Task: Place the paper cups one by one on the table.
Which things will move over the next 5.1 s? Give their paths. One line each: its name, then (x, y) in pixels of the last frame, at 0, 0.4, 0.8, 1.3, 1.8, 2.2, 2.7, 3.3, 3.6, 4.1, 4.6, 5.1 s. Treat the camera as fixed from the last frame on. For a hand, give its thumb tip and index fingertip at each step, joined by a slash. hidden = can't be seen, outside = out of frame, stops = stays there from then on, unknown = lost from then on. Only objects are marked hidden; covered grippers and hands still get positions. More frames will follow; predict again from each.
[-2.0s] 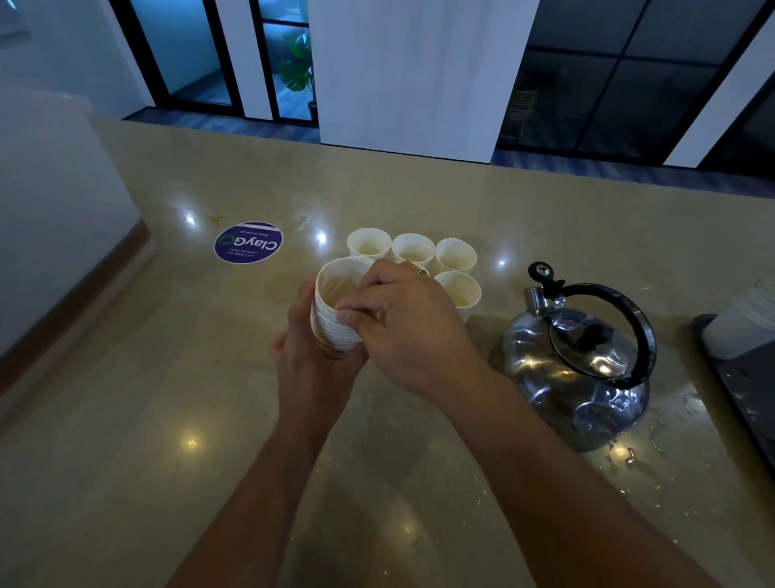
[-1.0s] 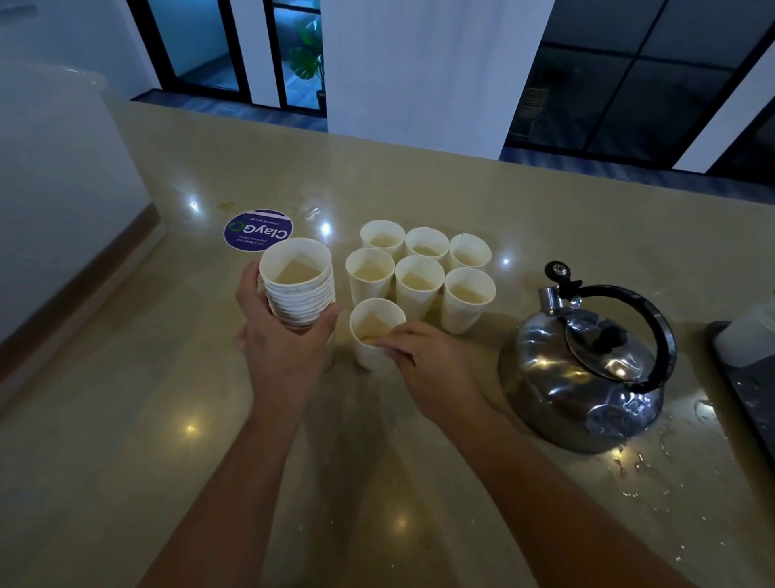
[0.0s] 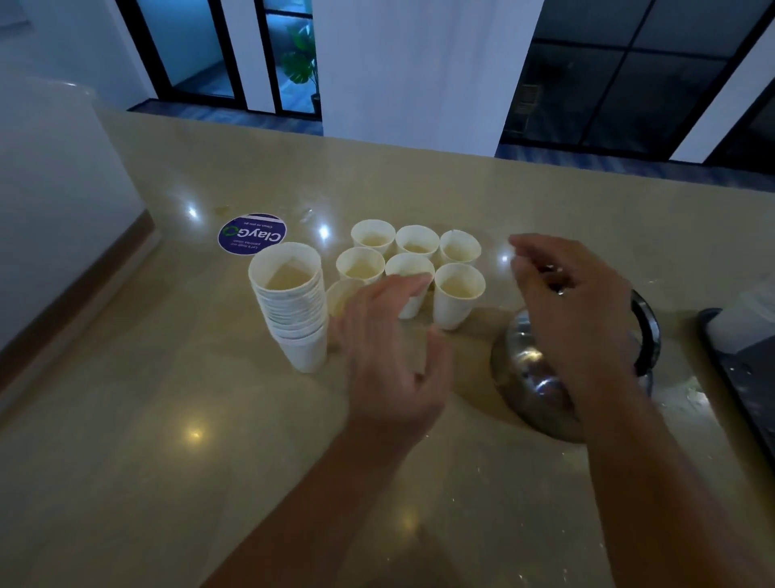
steel kettle with black handle: (563, 366) (577, 369) (581, 372) (592, 371) (522, 374) (473, 354) (445, 338) (440, 331) (440, 331) (441, 331) (447, 320) (620, 342)
left hand: (435, 329)/(423, 282) (561, 288)/(571, 257) (568, 298)/(582, 276) (541, 256)/(586, 245) (444, 237)/(473, 239) (388, 228)/(417, 226) (357, 234)/(387, 230) (352, 231)/(380, 228) (355, 229)/(382, 228) (355, 232)/(382, 230) (387, 187)/(418, 186) (582, 227)/(616, 170)
right hand: (521, 257)/(512, 234) (604, 286)/(603, 270) (612, 288)/(616, 281) (618, 255)/(618, 247) (517, 238)/(516, 227) (445, 215)/(446, 206) (400, 213)/(404, 201) (388, 214)/(393, 202) (389, 212)/(394, 198) (386, 215)/(391, 203) (457, 168)/(462, 161) (674, 188)/(682, 180)

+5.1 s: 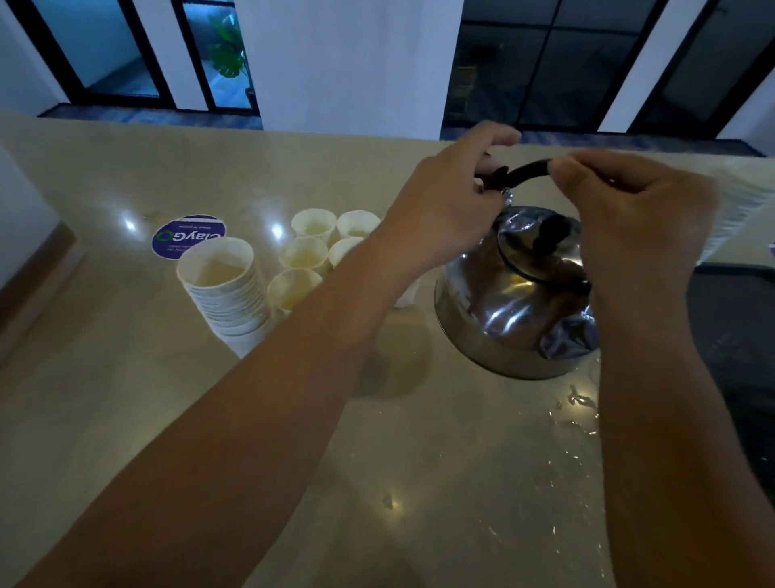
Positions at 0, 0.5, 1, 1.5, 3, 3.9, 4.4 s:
stack of white paper cups: (228, 297) (228, 297) (228, 297) (228, 297) (342, 407) (295, 370) (295, 370)
steel kettle with black handle: (523, 289) (540, 330) (527, 330) stops
white paper cup: hidden hidden hidden hidden (383, 341) (417, 397) (417, 397)
left hand: (496, 193)/(519, 136) (513, 284)/(524, 220) (482, 311)/(493, 260) (260, 315)/(147, 301) (384, 430)/(361, 334) (283, 343)/(249, 286) (494, 287)/(507, 285)
right hand: (563, 147)/(571, 140) (554, 239)/(558, 234) (549, 255)/(571, 224) (325, 313)/(306, 287) (414, 325)/(404, 330) (458, 308)/(453, 290) (576, 252)/(568, 244)

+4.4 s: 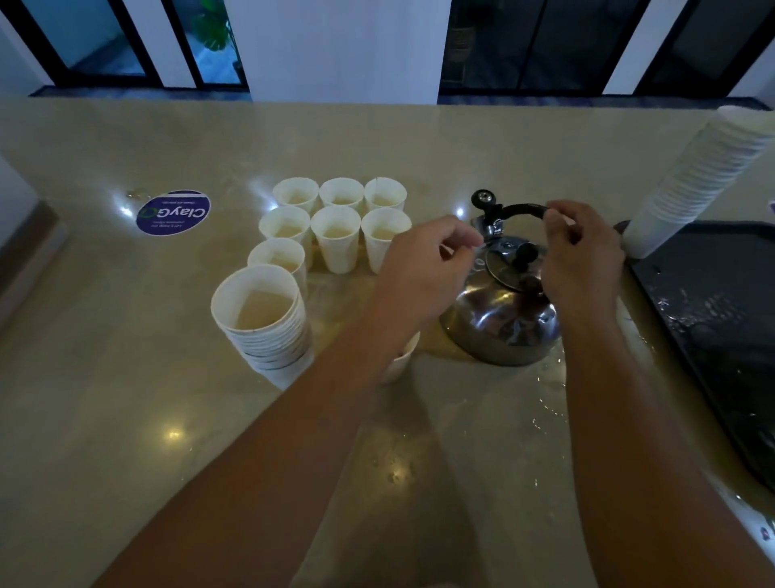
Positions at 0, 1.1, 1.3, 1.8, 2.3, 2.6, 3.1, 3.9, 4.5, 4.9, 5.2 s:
steel kettle with black handle: (506, 295) (537, 335) (526, 341) (514, 341) (516, 345) (516, 347) (519, 328) (519, 326) (512, 311) stops
white paper cup: (402, 356) (402, 356) (402, 356) (402, 356) (402, 356) (402, 356) (402, 356) (402, 356) (382, 342) (376, 323) (347, 287)
left hand: (470, 244)/(484, 242) (406, 247)/(445, 242) (393, 264)/(433, 257) (377, 273)/(417, 261) (378, 277)/(420, 267) (379, 276)/(422, 269) (456, 233)/(483, 229) (497, 264)/(512, 235) (399, 424)/(369, 372) (405, 391)/(372, 343) (382, 322)/(338, 307)
right hand: (556, 207)/(549, 199) (494, 241)/(499, 223) (465, 255)/(473, 238) (439, 264)/(440, 242) (437, 272)/(437, 247) (438, 275)/(438, 249) (513, 216)/(518, 205) (537, 227)/(541, 222) (409, 323)/(422, 350) (404, 311)/(401, 328) (370, 271)/(368, 275)

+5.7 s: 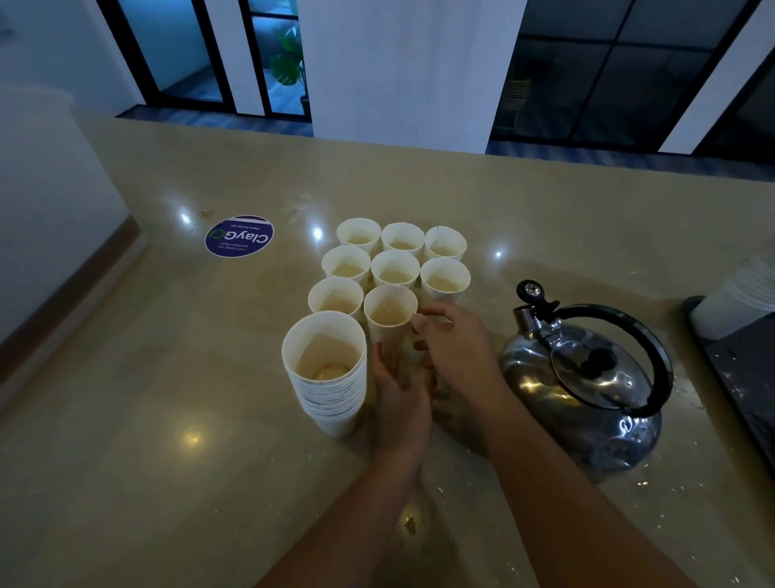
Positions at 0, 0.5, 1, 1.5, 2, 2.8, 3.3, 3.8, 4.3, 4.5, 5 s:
stack of white paper cups: (328, 372) (328, 372) (369, 383) (379, 398) (349, 402) (308, 387) stops
steel kettle with black handle: (585, 388) (585, 388) (585, 388) (585, 388) (585, 388) (585, 388) (576, 399) (597, 410) (608, 429) (602, 441) (593, 441)
white paper cup: hidden hidden (381, 348) (391, 358) (454, 331) (443, 426) stops
left hand: (429, 360)/(381, 331) (352, 454)/(271, 400) (409, 402)/(359, 314) (423, 419)/(383, 339) (390, 419)/(345, 345) (374, 351)/(348, 282) (512, 316)/(545, 284) (531, 290)/(564, 288) (468, 310)/(516, 307) (445, 332)/(502, 328) (447, 340)/(487, 332)
right hand: (416, 313)/(416, 305) (362, 368)/(343, 343) (406, 361)/(395, 358) (414, 359)/(404, 359) (487, 305)/(484, 297) (515, 343)/(511, 332) (623, 313)/(625, 303) (624, 301)/(638, 296) (572, 303)/(583, 286) (547, 324)/(554, 304) (521, 338)/(527, 315)

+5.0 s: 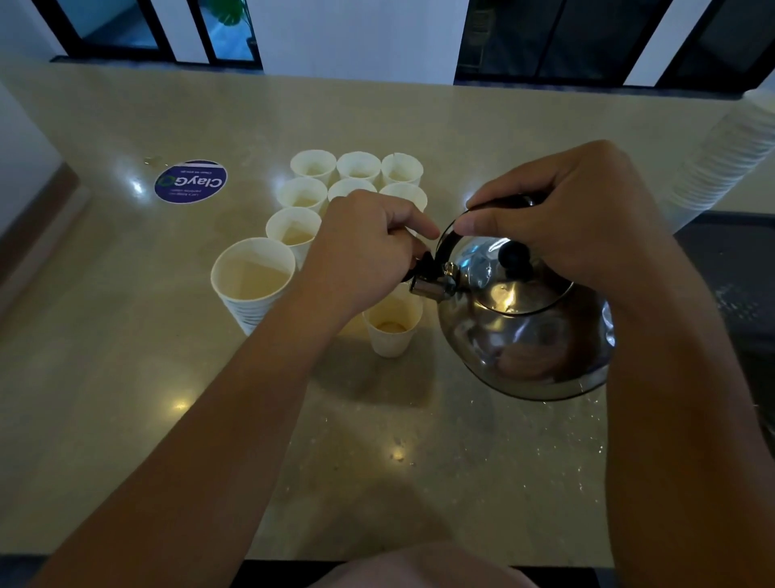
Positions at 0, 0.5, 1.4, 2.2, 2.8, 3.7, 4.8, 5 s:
white paper cup: (392, 320) (392, 320) (392, 320) (392, 320) (392, 320) (401, 283) (395, 226) (397, 244)
left hand: (398, 241)/(435, 230) (401, 245)/(432, 230) (397, 250)/(434, 237) (510, 269)/(511, 193) (486, 270)/(500, 217) (410, 332)/(390, 306) (404, 359)/(397, 307) (342, 374)/(326, 360)
right hand: (458, 218)/(465, 200) (449, 222)/(457, 201) (450, 228)/(455, 208) (542, 198)/(554, 192) (552, 199)/(576, 176) (426, 286)/(424, 281) (369, 247)/(376, 257) (314, 251)/(343, 291)

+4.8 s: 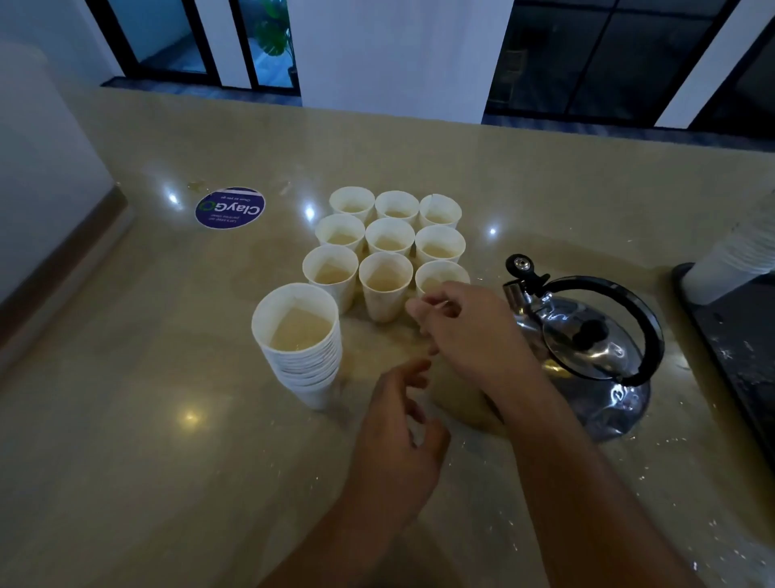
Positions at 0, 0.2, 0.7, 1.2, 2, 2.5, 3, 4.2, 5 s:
stack of white paper cups: (302, 346) (302, 346) (317, 366) (333, 360) (288, 367) stops
steel kettle with black handle: (579, 358) (579, 358) (579, 358) (579, 358) (579, 358) (564, 373) (567, 389) (568, 397) (557, 392)
white paper cup: (441, 282) (451, 305) stops
white paper cup: hidden hidden (314, 337) (382, 296) (433, 400) stops
left hand: (439, 420)/(435, 363) (377, 438)/(363, 424) (369, 375)/(289, 305) (380, 377)/(321, 299) (412, 345)/(429, 319) (532, 298)/(553, 260) (522, 285)/(545, 282) (456, 262)/(471, 276) (447, 274)/(454, 292)
right hand: (409, 297)/(415, 307) (357, 304)/(381, 344) (349, 318)/(369, 351) (436, 274)/(464, 311) (437, 340)/(461, 368) (591, 284)/(600, 275) (585, 285)/(588, 282) (490, 293)/(490, 278) (464, 304)/(463, 286)

